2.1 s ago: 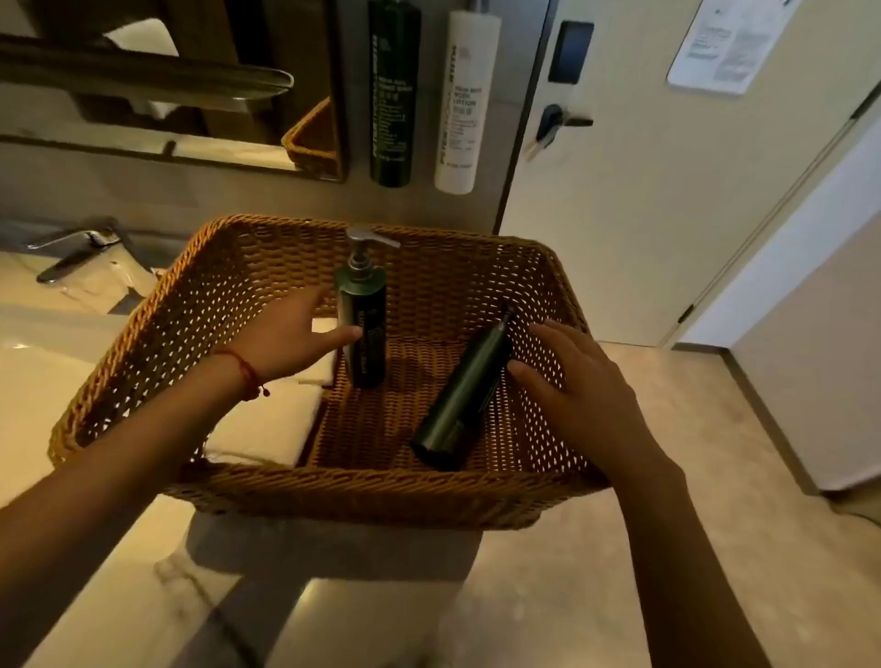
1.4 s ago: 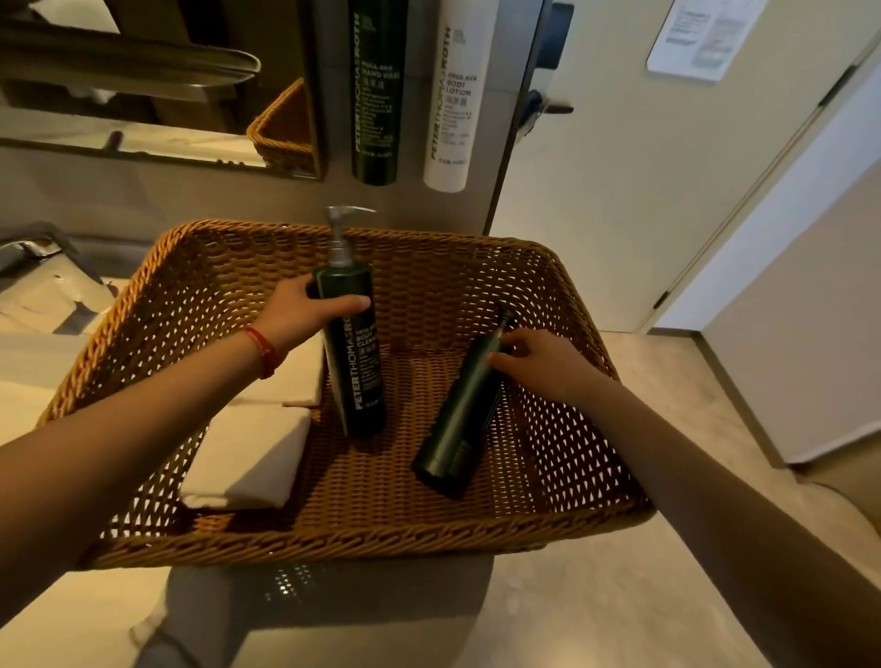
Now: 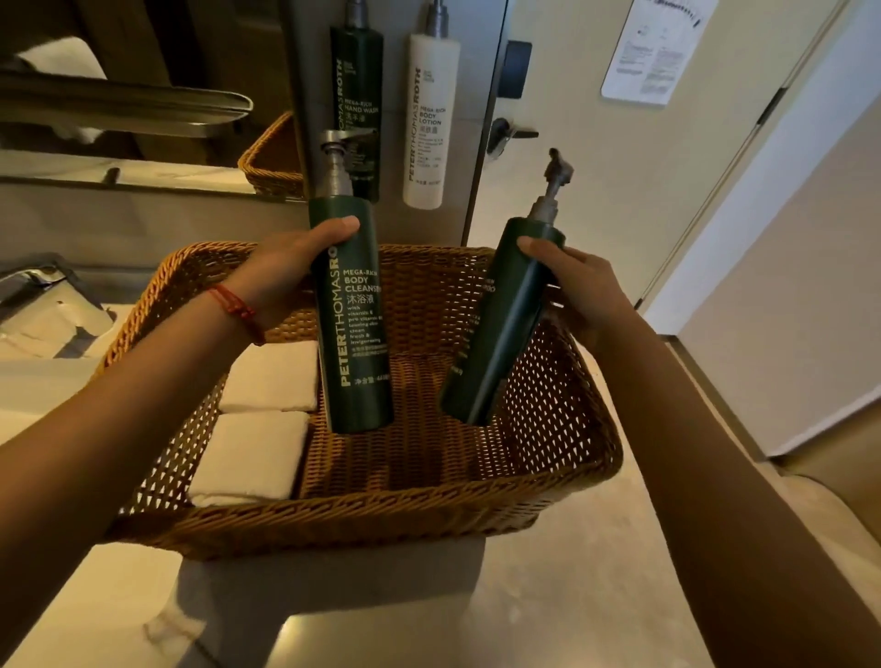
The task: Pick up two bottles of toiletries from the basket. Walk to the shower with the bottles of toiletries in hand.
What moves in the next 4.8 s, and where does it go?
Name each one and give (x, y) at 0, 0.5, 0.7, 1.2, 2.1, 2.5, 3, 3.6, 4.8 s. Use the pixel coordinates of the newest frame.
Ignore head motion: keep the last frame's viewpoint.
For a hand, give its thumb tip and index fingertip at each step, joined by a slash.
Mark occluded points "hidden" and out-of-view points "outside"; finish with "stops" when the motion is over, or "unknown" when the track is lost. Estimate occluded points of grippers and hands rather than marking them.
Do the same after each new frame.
green body cleanser pump bottle: (351, 310) (471, 381) (500, 495) outside hidden hidden hidden hidden hidden
green shampoo pump bottle: (501, 317) (636, 353) (675, 426) outside hidden hidden hidden hidden hidden
left hand: (366, 232)/(362, 236) (525, 271)/(462, 269) (483, 357)/(479, 374) outside unknown
right hand: (520, 245)/(525, 248) (648, 234)/(629, 254) (674, 302)/(635, 318) outside unknown

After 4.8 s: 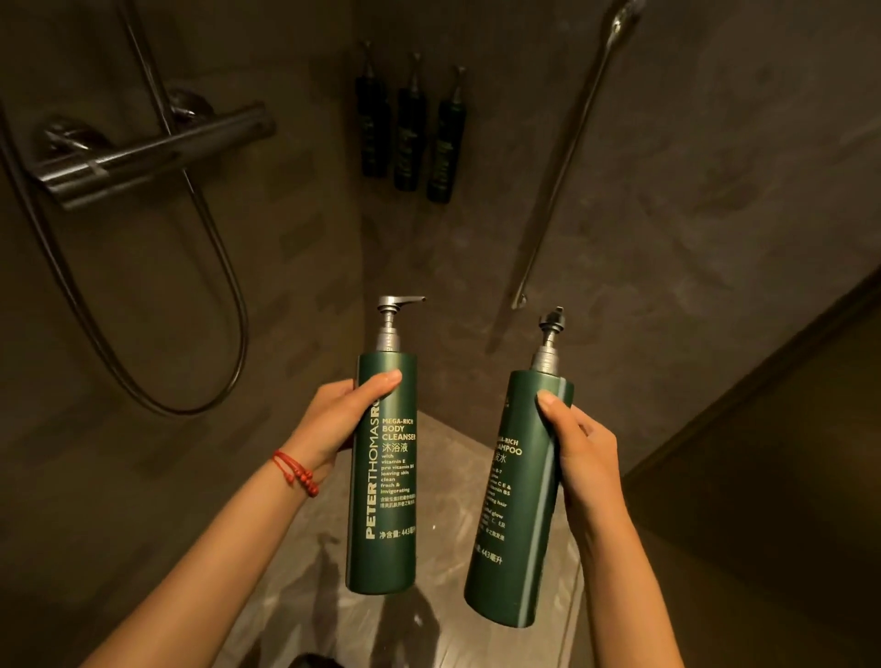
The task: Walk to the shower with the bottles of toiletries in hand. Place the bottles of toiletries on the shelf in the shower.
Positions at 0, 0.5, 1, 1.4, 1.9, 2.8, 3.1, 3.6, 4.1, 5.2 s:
green body cleanser pump bottle: (384, 468) (351, 379) (286, 454) (117, 435) outside hidden outside outside outside outside
green shampoo pump bottle: (520, 493) (448, 334) (349, 347) (227, 321) (16, 150) outside outside outside outside outside
left hand: (408, 379)/(397, 400) (339, 304)/(330, 330) (208, 390)/(224, 411) (16, 336)/(17, 377) outside unknown
right hand: (532, 392)/(535, 421) (421, 270)/(429, 284) (277, 299)/(285, 305) (127, 251)/(130, 263) outside unknown

